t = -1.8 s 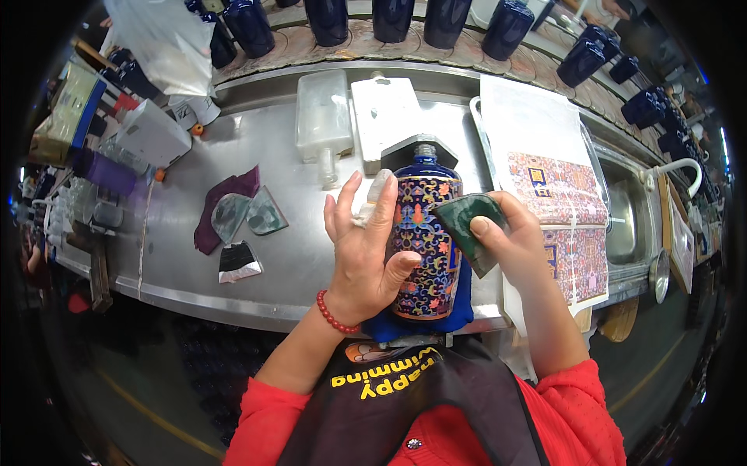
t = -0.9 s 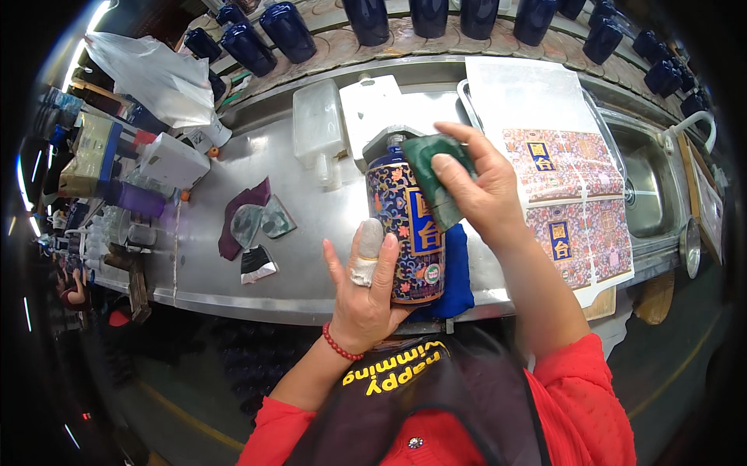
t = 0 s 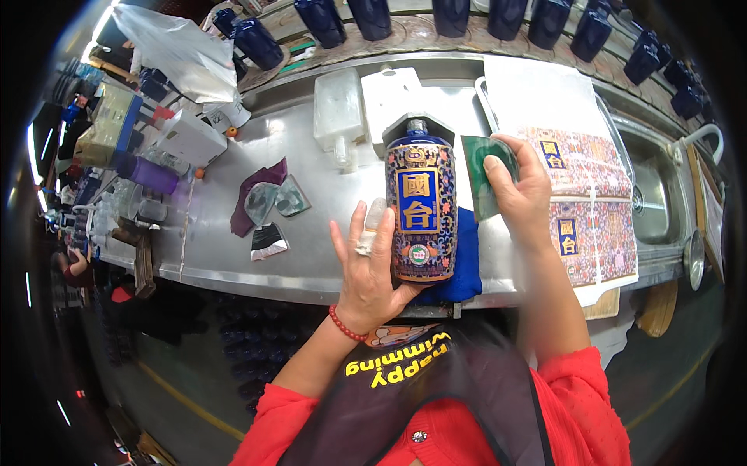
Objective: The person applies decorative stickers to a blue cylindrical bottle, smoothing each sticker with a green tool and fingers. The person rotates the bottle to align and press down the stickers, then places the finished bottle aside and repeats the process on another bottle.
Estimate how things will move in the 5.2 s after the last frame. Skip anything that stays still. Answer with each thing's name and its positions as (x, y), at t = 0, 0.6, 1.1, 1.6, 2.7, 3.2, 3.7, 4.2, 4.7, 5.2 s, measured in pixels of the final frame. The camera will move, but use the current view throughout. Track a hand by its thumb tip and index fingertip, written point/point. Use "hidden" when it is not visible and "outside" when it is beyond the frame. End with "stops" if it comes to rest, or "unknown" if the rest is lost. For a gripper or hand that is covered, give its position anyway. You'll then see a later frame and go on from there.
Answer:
blue bottle with ornate patterned sticker: (421, 206) (421, 206) (422, 207) (421, 205) (415, 213) (383, 227) (388, 238) stops
green scraper tool: (487, 171) (460, 185) (482, 189) (447, 301) hidden hidden (476, 293) stops
left hand: (432, 279)/(389, 209) (433, 279)/(396, 216) (435, 287)/(389, 208) (432, 280)/(388, 195) (420, 135)/(420, 144) (334, 151)/(343, 161) (324, 157)/(335, 165) stops
right hand: (481, 160)/(482, 145) (470, 163)/(467, 146) (488, 176)/(482, 158) (460, 305)/(450, 294) (462, 276)/(460, 248) (459, 270)/(460, 242) (458, 301)/(440, 291) (459, 301)/(443, 292) (458, 298)/(439, 293) (427, 302)/(448, 271)

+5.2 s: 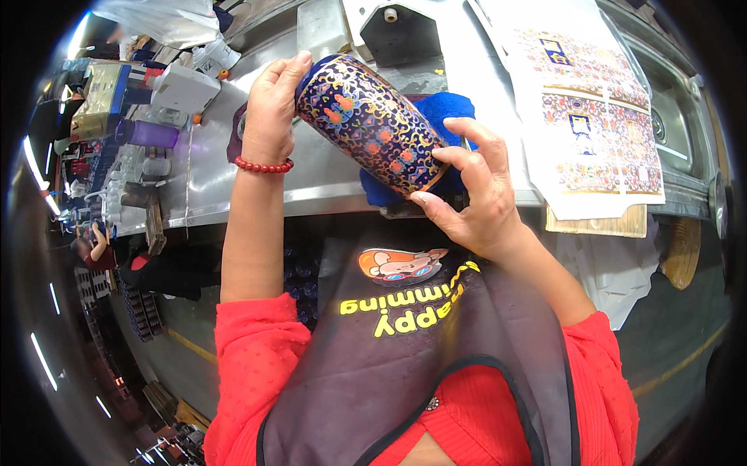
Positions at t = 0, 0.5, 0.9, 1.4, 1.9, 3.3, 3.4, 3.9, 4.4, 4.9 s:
blue bottle with ornate patterned sticker: (371, 123) (372, 124) (376, 123) (376, 124) (375, 122) (411, 101) (413, 100) (405, 88) stops
green scraper tool: (473, 180) (467, 176) (455, 177) hidden hidden hidden hidden hidden (494, 157) (475, 158)
left hand: (302, 55)/(313, 67) (304, 53)/(315, 66) (310, 48)/(319, 63) (311, 48)/(321, 62) (314, 47)/(325, 60) outside/(381, 22) outside/(384, 22) (371, 35)/(363, 30) (435, 169)/(393, 106) (428, 177)/(379, 105)
right hand: (422, 195)/(439, 151) (467, 172)/(456, 157) (456, 213)/(454, 214) (486, 199)/(458, 170) (474, 205)/(437, 176) (454, 176)/(452, 116) (456, 174)/(454, 115) (450, 163)/(452, 101) (479, 167)/(485, 136) (471, 183)/(427, 154)

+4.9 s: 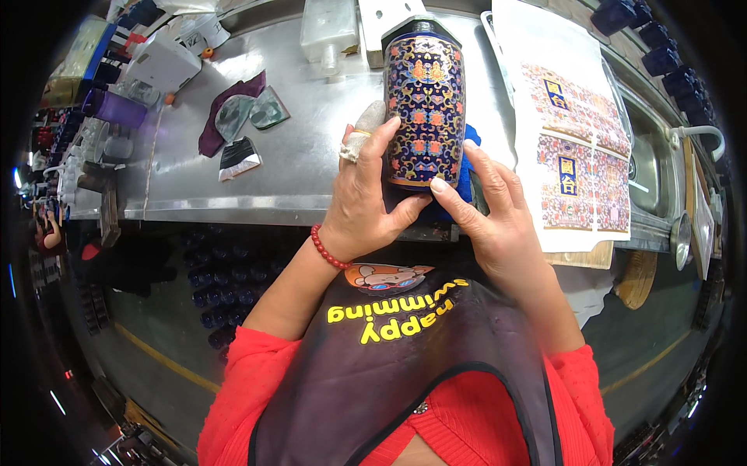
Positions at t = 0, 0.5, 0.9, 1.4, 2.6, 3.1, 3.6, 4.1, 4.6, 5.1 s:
left hand: (426, 201)/(393, 122) (412, 184)/(392, 122) (417, 171)/(409, 106) (415, 168)/(410, 103) (398, 172)/(379, 126) (410, 174)/(377, 120) (427, 185)/(381, 116) (419, 220)/(385, 155) (425, 229)/(415, 181) (419, 219)/(407, 170)
right hand: (469, 213)/(437, 183) (477, 206)/(449, 177) (481, 209)/(455, 176) (475, 209)/(452, 176) (464, 212)/(434, 183) (471, 209)/(439, 181) (474, 189)/(480, 174) (464, 169)/(470, 155) (462, 172)/(471, 162) (462, 174)/(470, 162)

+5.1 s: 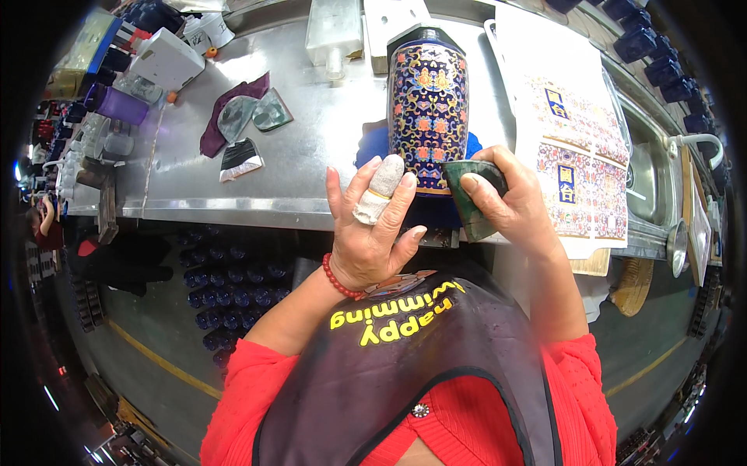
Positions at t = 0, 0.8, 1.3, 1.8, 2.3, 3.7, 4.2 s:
green scraper tool: (473, 193) (464, 174) (492, 147) (508, 138) (501, 159) (458, 66) (473, 95)
left hand: (420, 225)/(409, 176) (428, 241)/(434, 202) (423, 143)/(426, 86) (443, 217)/(452, 162) (456, 216)/(454, 154) (395, 121)/(392, 79) (393, 83)/(392, 53)
right hand: (464, 181)/(472, 169) (460, 175)/(463, 155) (477, 152)/(483, 136) (489, 138)/(494, 129) (490, 149)/(497, 145) (445, 81)/(447, 61) (467, 77)/(469, 72)

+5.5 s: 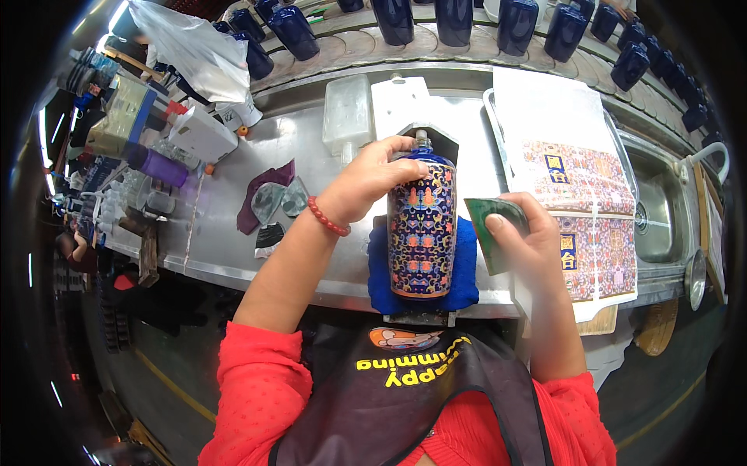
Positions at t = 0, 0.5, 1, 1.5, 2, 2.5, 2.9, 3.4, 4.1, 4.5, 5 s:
blue bottle with ornate patterned sticker: (421, 225) (422, 225) (422, 223) (421, 224) (419, 225) (417, 223) (413, 218) (415, 220) (415, 216) (417, 224) (323, 284)
green scraper tool: (495, 227) (504, 251) (497, 236) (489, 221) (480, 205) (462, 183) (465, 184) (467, 186) (469, 246) (460, 267) (396, 273)
left hand: (425, 167)/(418, 148) (418, 160)/(419, 145) (415, 164)/(416, 144) (421, 171)/(414, 144) (399, 154)/(412, 142) (402, 171)/(414, 148) (398, 215)/(395, 157) (415, 229)/(414, 173) (401, 262)/(412, 209) (416, 133)/(438, 151) (177, 201)/(247, 170)
right hand: (489, 218)/(491, 212) (500, 247)/(504, 227) (460, 285)/(465, 244) (440, 300)/(455, 244) (449, 253)/(449, 196) (435, 222)/(428, 169) (436, 224)/(431, 173) (441, 223)/(434, 171) (441, 282)/(462, 213) (437, 284)/(462, 233) (397, 300)/(424, 250)

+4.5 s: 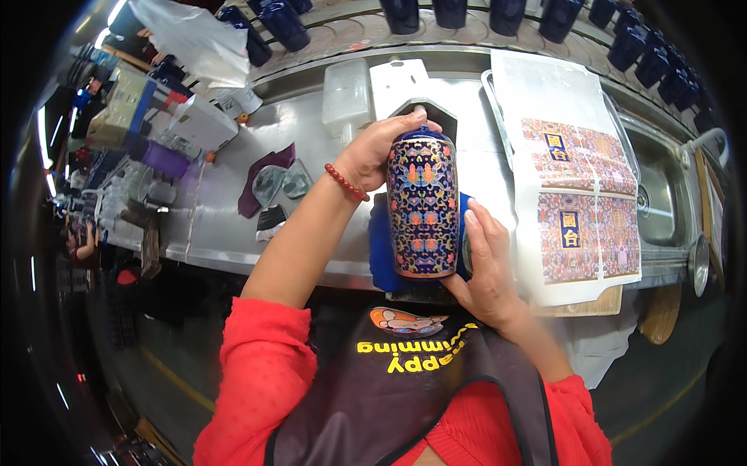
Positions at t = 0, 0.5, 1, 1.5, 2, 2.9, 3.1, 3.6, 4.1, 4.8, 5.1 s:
blue bottle with ornate patterned sticker: (423, 204) (326, 263) (209, 348) (256, 271) hidden hidden hidden hidden hidden hidden hidden
green scraper tool: (467, 248) (401, 256) (343, 262) (294, 266) (359, 144) (454, 9) (459, 26) (471, 85) (480, 186) (467, 179) (471, 196)
plain glossy blue bottle: hidden hidden hidden hidden hidden outside outside (467, 31) (417, 190) (422, 193) (424, 205)
left hand: (419, 112)/(442, 131) (172, 172)/(247, 140) (133, 346)/(136, 337) (252, 264)/(245, 265) (278, 262)/(273, 267) (336, 321)/(334, 315) (320, 328)/(319, 325) (294, 265)/(303, 220) (387, 145)/(421, 142) (406, 147)/(431, 151) (410, 159)/(428, 159)
right hand: (444, 266)/(469, 212) (403, 281)/(432, 225) (268, 296)/(213, 275) (317, 270)/(272, 259) (312, 290)/(291, 278) outside outside outside (464, 142)/(448, 139) (453, 190)/(455, 150) (455, 205)/(461, 161)

